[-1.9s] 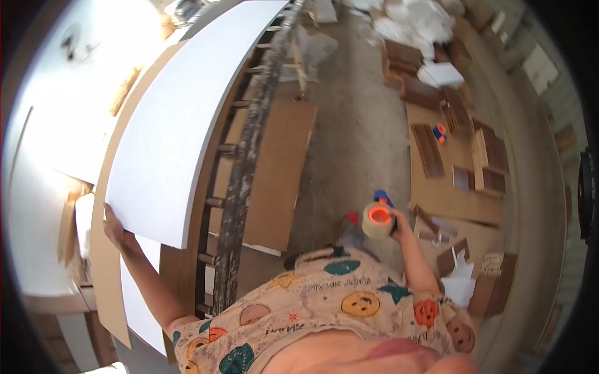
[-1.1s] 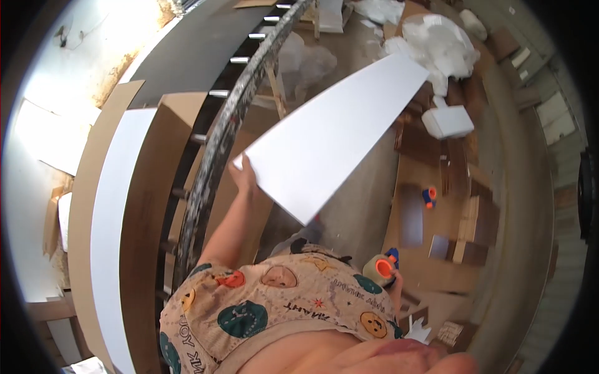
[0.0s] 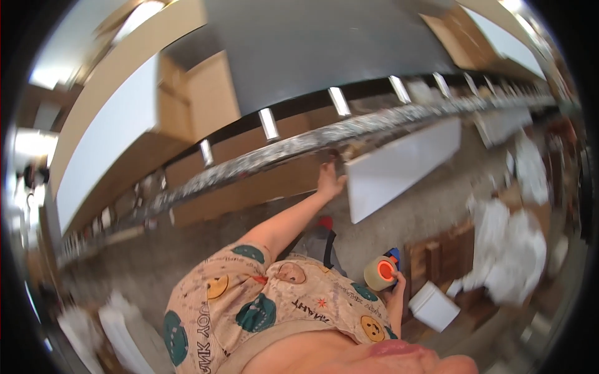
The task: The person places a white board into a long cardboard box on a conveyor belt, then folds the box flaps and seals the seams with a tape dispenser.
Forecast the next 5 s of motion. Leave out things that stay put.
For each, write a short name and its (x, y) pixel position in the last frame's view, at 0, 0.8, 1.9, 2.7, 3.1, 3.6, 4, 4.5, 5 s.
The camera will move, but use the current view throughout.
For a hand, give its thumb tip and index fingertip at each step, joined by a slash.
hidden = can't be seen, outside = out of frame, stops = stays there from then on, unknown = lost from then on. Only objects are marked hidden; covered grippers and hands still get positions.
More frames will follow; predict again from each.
blue and orange tape dispenser with clear tape roll: (385, 270) (266, 79) (232, 66) stops
long GARVEE cardboard box: (117, 140) (117, 140) (108, 149) (178, 113) (178, 113) (178, 113) (178, 113) (151, 120) (152, 121)
left hand: (344, 176)/(331, 157) (129, 130)/(122, 115) (95, 183)/(93, 183) (108, 129)/(102, 119) (102, 135)/(97, 120) (68, 176)/(64, 168) (65, 182)/(61, 177) (108, 170)/(100, 160) (105, 166)/(97, 165)
right hand: (393, 273)/(388, 264) (290, 69)/(287, 68) (239, 27)/(245, 18) (175, 67)/(173, 56) (106, 134)/(103, 125) (109, 131)/(110, 118) (112, 136)/(108, 125) (91, 152)/(86, 148) (146, 133)/(120, 127)

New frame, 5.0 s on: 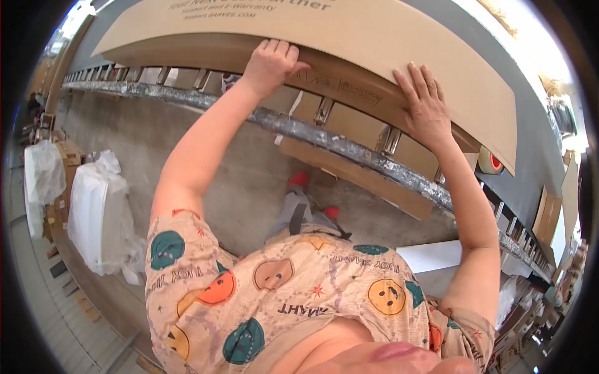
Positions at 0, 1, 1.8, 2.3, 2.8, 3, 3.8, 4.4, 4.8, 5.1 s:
blue and orange tape dispenser with clear tape roll: (491, 161) (491, 161) (491, 161) (462, 186) (435, 80) (397, 114) (330, 151) (228, 107) (228, 89) (250, 52)
long GARVEE cardboard box: (323, 47) (310, 36) (302, 27) stops
left hand: (305, 69)/(290, 55) (377, 100)/(383, 73) (378, 106)/(396, 80) (376, 100)/(391, 78) (380, 97)/(396, 86) (367, 89)/(381, 79) (250, 57)/(250, 31) (231, 53)/(233, 39) (254, 59)/(270, 27) (184, 58)/(175, 36)
right hand: (406, 111)/(395, 74) (409, 11)/(420, 8) (501, 137)/(503, 149) (463, 188)/(458, 180) (429, 58)/(444, 65) (387, 114)/(412, 103) (328, 134)/(344, 127) (220, 97)/(247, 84) (224, 73)/(238, 72) (248, 28)/(257, 31)

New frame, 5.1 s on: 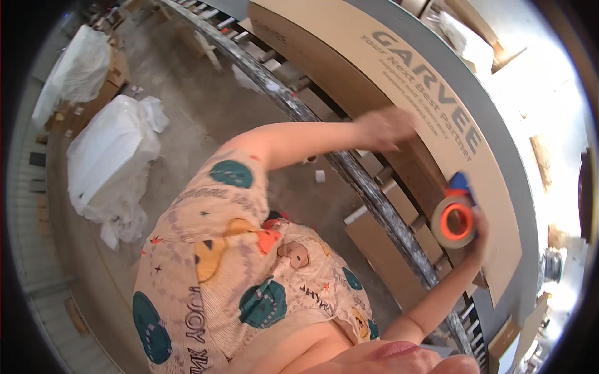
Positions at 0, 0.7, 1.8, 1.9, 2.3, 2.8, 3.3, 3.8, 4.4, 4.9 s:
blue and orange tape dispenser with clear tape roll: (456, 215) (466, 162) (466, 162) (466, 162) (466, 162) (455, 156) (428, 160) (353, 42) (297, 84) (232, 52)
long GARVEE cardboard box: (412, 108) (412, 108) (360, 67) (363, 68) (367, 76) (336, 45) stops
left hand: (395, 147)/(412, 126) (339, 85)/(339, 70) (309, 64)/(315, 45) (310, 63)/(315, 45) (304, 59)/(314, 39) (313, 69)/(327, 46) (313, 66)/(323, 45) (305, 58)/(317, 48) (321, 60)/(342, 50) (245, 21)/(248, 8)
right hand: (476, 210)/(467, 200) (355, 95)/(359, 63) (371, 31)/(384, 28) (372, 28)/(386, 27) (371, 21)/(383, 27) (479, 143)/(503, 145) (425, 157)/(423, 164) (351, 25)/(370, 43) (296, 62)/(305, 65) (223, 35)/(242, 37)

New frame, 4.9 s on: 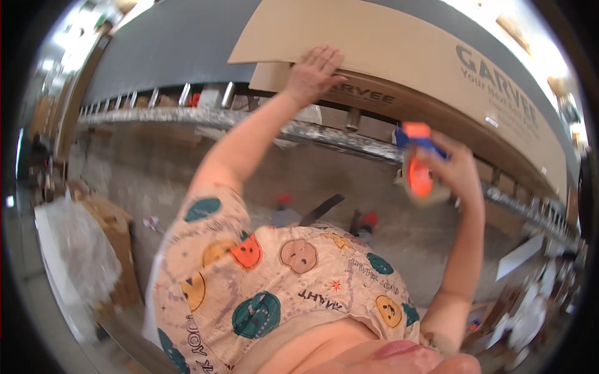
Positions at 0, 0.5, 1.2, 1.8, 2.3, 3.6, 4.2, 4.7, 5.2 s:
blue and orange tape dispenser with clear tape roll: (419, 165) (307, 95) (424, 175) (453, 177) (376, 95) (562, 218) (575, 197) (565, 155) (556, 201)
long GARVEE cardboard box: (454, 84) (454, 84) (454, 84) (454, 84) (454, 84) (454, 84) (454, 84) (427, 73) (414, 71)
left hand: (344, 83)/(343, 59) (324, 79)/(334, 63) (348, 99)/(347, 67) (399, 125)/(397, 139) (258, 62)/(231, 61) (536, 191)/(543, 175) (543, 205)/(548, 196) (416, 86)/(384, 57) (480, 119)/(444, 119)
right hand: (421, 153)/(425, 138) (336, 108)/(366, 91) (441, 165)/(427, 143) (448, 192)/(449, 162) (383, 113)/(376, 87) (552, 231)/(559, 212) (573, 186)/(570, 178) (555, 122)/(544, 115) (541, 114)/(538, 108)

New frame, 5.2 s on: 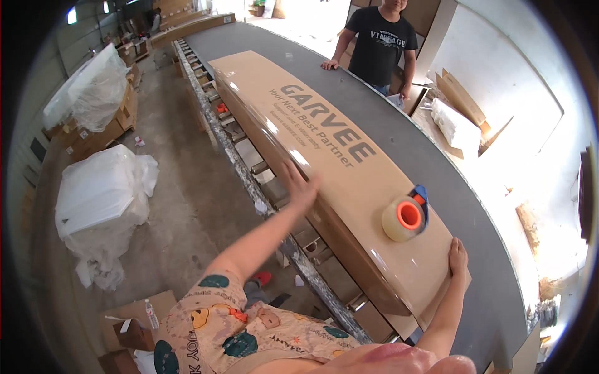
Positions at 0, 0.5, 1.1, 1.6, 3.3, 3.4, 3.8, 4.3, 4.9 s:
blue and orange tape dispenser with clear tape roll: (406, 215) (406, 215) (406, 215) hidden (335, 172) (341, 177) (405, 230) (368, 250) (355, 272)
long GARVEE cardboard box: (318, 150) (303, 161) (302, 181) (333, 250) (288, 169) (287, 168) (309, 194) (308, 200) (289, 174)
left hand: (319, 172)/(287, 159) (291, 185)/(262, 172) (340, 329)/(351, 296) (332, 302)/(342, 291) (345, 283)/(339, 260) (343, 285)/(336, 262) (334, 273)/(327, 250) (328, 273)/(321, 251) (339, 263)/(342, 221)
right hand: (456, 238)/(459, 238) (433, 266)/(429, 271) (414, 259)/(413, 251) (378, 279)/(374, 266) (336, 191)/(348, 202) (341, 199)/(352, 206) (407, 249)/(397, 239) (352, 289)/(364, 262) (350, 276)/(354, 266)

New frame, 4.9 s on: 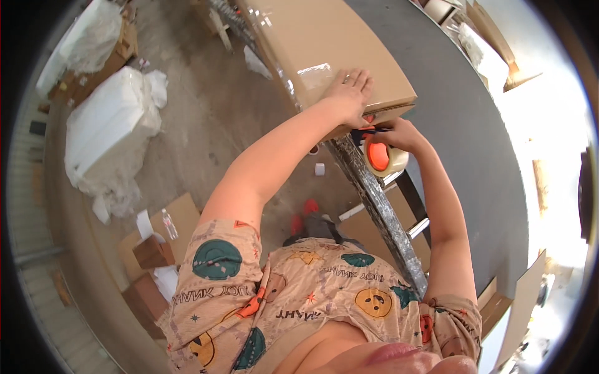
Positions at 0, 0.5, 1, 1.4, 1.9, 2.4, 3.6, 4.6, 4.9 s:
blue and orange tape dispenser with clear tape roll: (380, 150) (432, 83) (405, 121) (305, 132) (239, 100) (266, 124) (368, 106) (308, 137) (343, 146)
long GARVEE cardboard box: (314, 42) (331, 28) (314, 24) (282, 20) (272, 7) (287, 7) (306, 14) (336, 12) (335, 1)
left hand: (368, 120)/(371, 77) (393, 102)/(390, 83) (385, 93)/(389, 79) (381, 66)/(383, 68) (289, 111)/(302, 100) (374, 68)/(375, 62) (375, 55)/(374, 43) (314, 96)/(320, 96) (404, 86)/(419, 81)
right hand: (379, 136)/(381, 131) (440, 77)/(428, 78) (424, 118)/(410, 121) (323, 129)/(325, 127) (258, 92)/(265, 89) (267, 123)/(277, 114) (374, 109)/(369, 105) (313, 130)/(313, 130) (354, 146)/(355, 142)

